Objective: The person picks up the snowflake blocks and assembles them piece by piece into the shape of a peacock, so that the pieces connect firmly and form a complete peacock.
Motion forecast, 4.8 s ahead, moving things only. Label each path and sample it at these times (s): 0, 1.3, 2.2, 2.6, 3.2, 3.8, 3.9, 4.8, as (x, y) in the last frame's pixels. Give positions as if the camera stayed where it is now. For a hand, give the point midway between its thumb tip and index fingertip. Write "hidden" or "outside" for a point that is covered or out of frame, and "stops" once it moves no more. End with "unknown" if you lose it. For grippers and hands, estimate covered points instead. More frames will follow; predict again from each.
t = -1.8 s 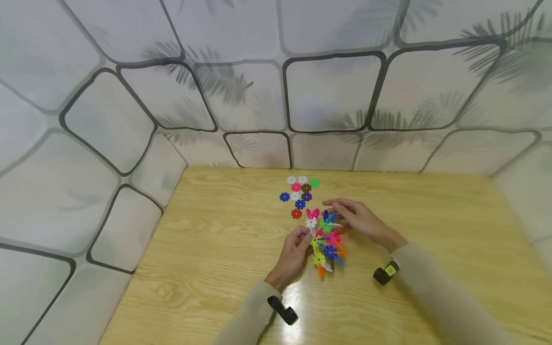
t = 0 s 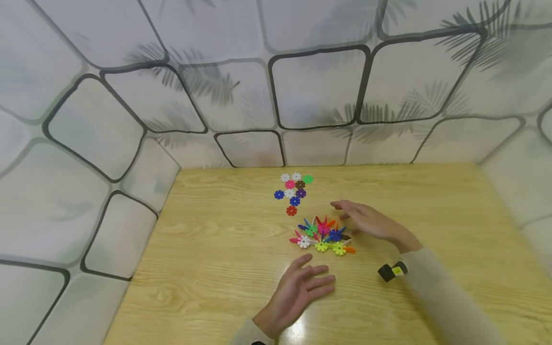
green snowflake block: (308, 179) (308, 179) (308, 179) (308, 179) (308, 179) (310, 186) (310, 190) (300, 210)
left hand: (311, 259) (294, 231) (293, 227) (296, 234) (290, 210) (292, 212) (292, 211) (293, 218)
right hand: (335, 204) (352, 219) (363, 223) (360, 225) (325, 186) (311, 187) (312, 190) (304, 209)

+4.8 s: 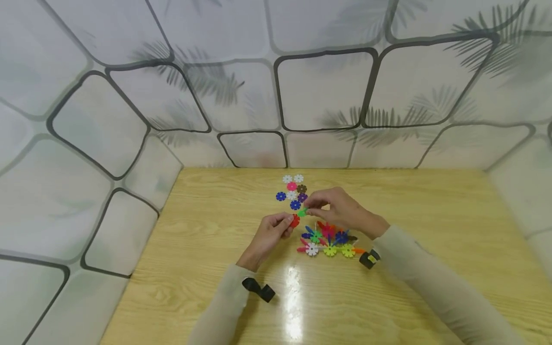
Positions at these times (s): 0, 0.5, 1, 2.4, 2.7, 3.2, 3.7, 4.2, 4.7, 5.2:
red snowflake block: (294, 220) (295, 222) (292, 213) (288, 215) (289, 217) (287, 214) (286, 209) (285, 206) (288, 209) (289, 210)
green snowflake block: (302, 213) (300, 213) (291, 206) hidden (283, 211) (280, 214) (276, 209) (275, 209) (279, 211) (279, 213)
blue snowflake block: (296, 204) (296, 204) (296, 204) (296, 217) (296, 218) (294, 209) (291, 203) (289, 200) (293, 202) (293, 203)
purple snowflake block: (303, 197) (303, 197) (303, 197) (303, 197) (303, 197) (303, 197) (301, 200) (297, 205) (296, 213) (295, 216)
left hand: (295, 220) (294, 219) (293, 215) (289, 217) (290, 221) (286, 217) (285, 212) (284, 210) (289, 213) (290, 214)
right hand: (305, 212) (304, 215) (298, 199) (299, 220) (297, 222) (299, 202) (303, 201) (300, 210) (298, 219) (296, 220)

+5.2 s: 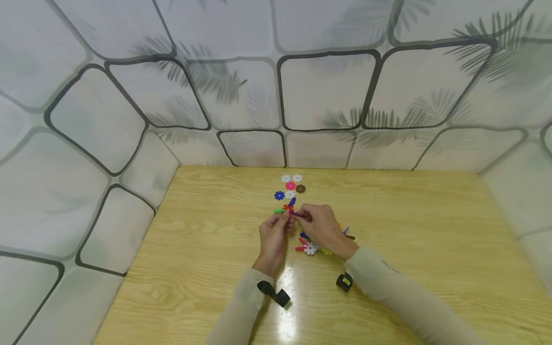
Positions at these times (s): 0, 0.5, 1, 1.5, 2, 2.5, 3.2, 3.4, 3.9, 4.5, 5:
red snowflake block: (288, 209) (289, 212) (293, 221) (294, 221) (293, 222) hidden hidden hidden hidden hidden hidden
green snowflake block: (279, 212) (281, 208) (295, 217) (292, 217) (290, 218) (290, 220) (291, 222) (292, 222) (289, 222) (292, 218) (292, 216)
blue snowflake block: (292, 202) (297, 212) (299, 223) (299, 224) (297, 226) (297, 230) (299, 232) (298, 233) (297, 231) stops
brown snowflake block: (300, 189) (300, 189) (300, 190) (300, 198) (295, 209) (295, 211) (296, 215) (296, 215) (294, 215) (297, 214) (298, 212)
right hand: (295, 219) (307, 197) (303, 197) (302, 199) (298, 207) stops

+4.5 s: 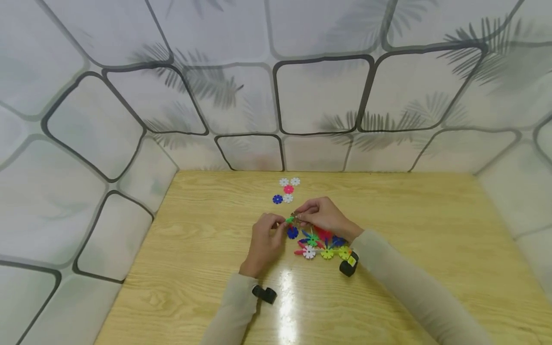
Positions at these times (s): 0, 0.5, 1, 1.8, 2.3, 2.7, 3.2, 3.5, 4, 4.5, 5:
multicolored snowflake block assembly: (325, 243) (325, 243) (325, 243) (321, 244) (326, 238) (330, 234) stops
green snowflake block: (290, 220) (291, 219) (289, 219) (289, 219) (293, 222) (302, 228) (309, 231) (310, 232) (312, 235) stops
blue snowflake block: (292, 232) (295, 229) (294, 229) (295, 230) (298, 233) (303, 242) (309, 247) (309, 247) (312, 248) stops
brown snowflake block: (295, 217) (296, 215) (295, 215) (295, 215) (300, 218) (312, 228) (318, 233) (318, 233) (319, 234) hidden hidden
left hand: (286, 223) (288, 223) (287, 223) (289, 225) (292, 227) (302, 232) (308, 235) (308, 236) (310, 238) (305, 225) (324, 198)
right hand: (297, 214) (297, 212) (319, 217) (323, 241) (333, 232) (338, 230) (336, 233) (336, 233) (335, 234) (338, 231) (336, 226)

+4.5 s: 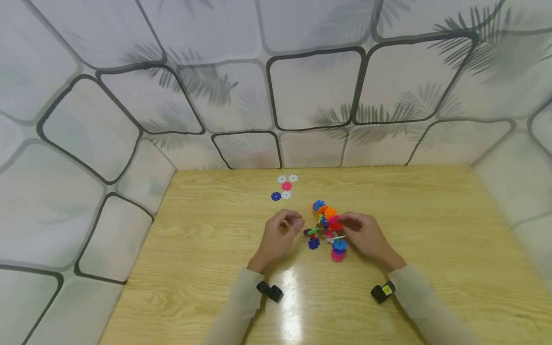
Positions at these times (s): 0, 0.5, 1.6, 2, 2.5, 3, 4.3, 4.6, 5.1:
green snowflake block: (313, 231) (312, 230) (315, 237) (320, 238) (322, 240) hidden hidden hidden hidden
blue snowflake block: (314, 243) (313, 243) (315, 252) (323, 254) (330, 256) hidden hidden hidden hidden
purple snowflake block: (307, 232) (306, 233) (305, 243) (309, 249) (316, 257) hidden hidden hidden hidden
left hand: (303, 220) (322, 193) (314, 208) (307, 211) (301, 217) (301, 217) (276, 194) (278, 197) (279, 199)
right hand: (336, 225) (335, 221) (342, 236) (344, 230) (343, 226) (345, 229) (285, 195) (292, 197) (292, 198)

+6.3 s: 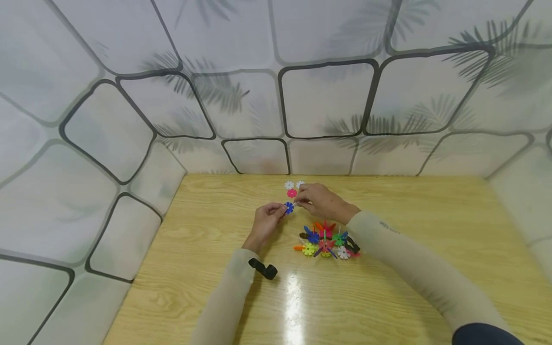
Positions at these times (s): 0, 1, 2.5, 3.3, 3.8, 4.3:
white snowflake block: (294, 201) (295, 203) (290, 205) (288, 199) (288, 205) (282, 206)
white snowflake block: (300, 185) (300, 185) (304, 189) (304, 203) (305, 205) (297, 200)
left hand: (286, 207) (291, 211) (293, 215) (294, 207) (298, 212) (288, 207)
right hand: (296, 205) (296, 204) (307, 197) (306, 208) (304, 208) (298, 201)

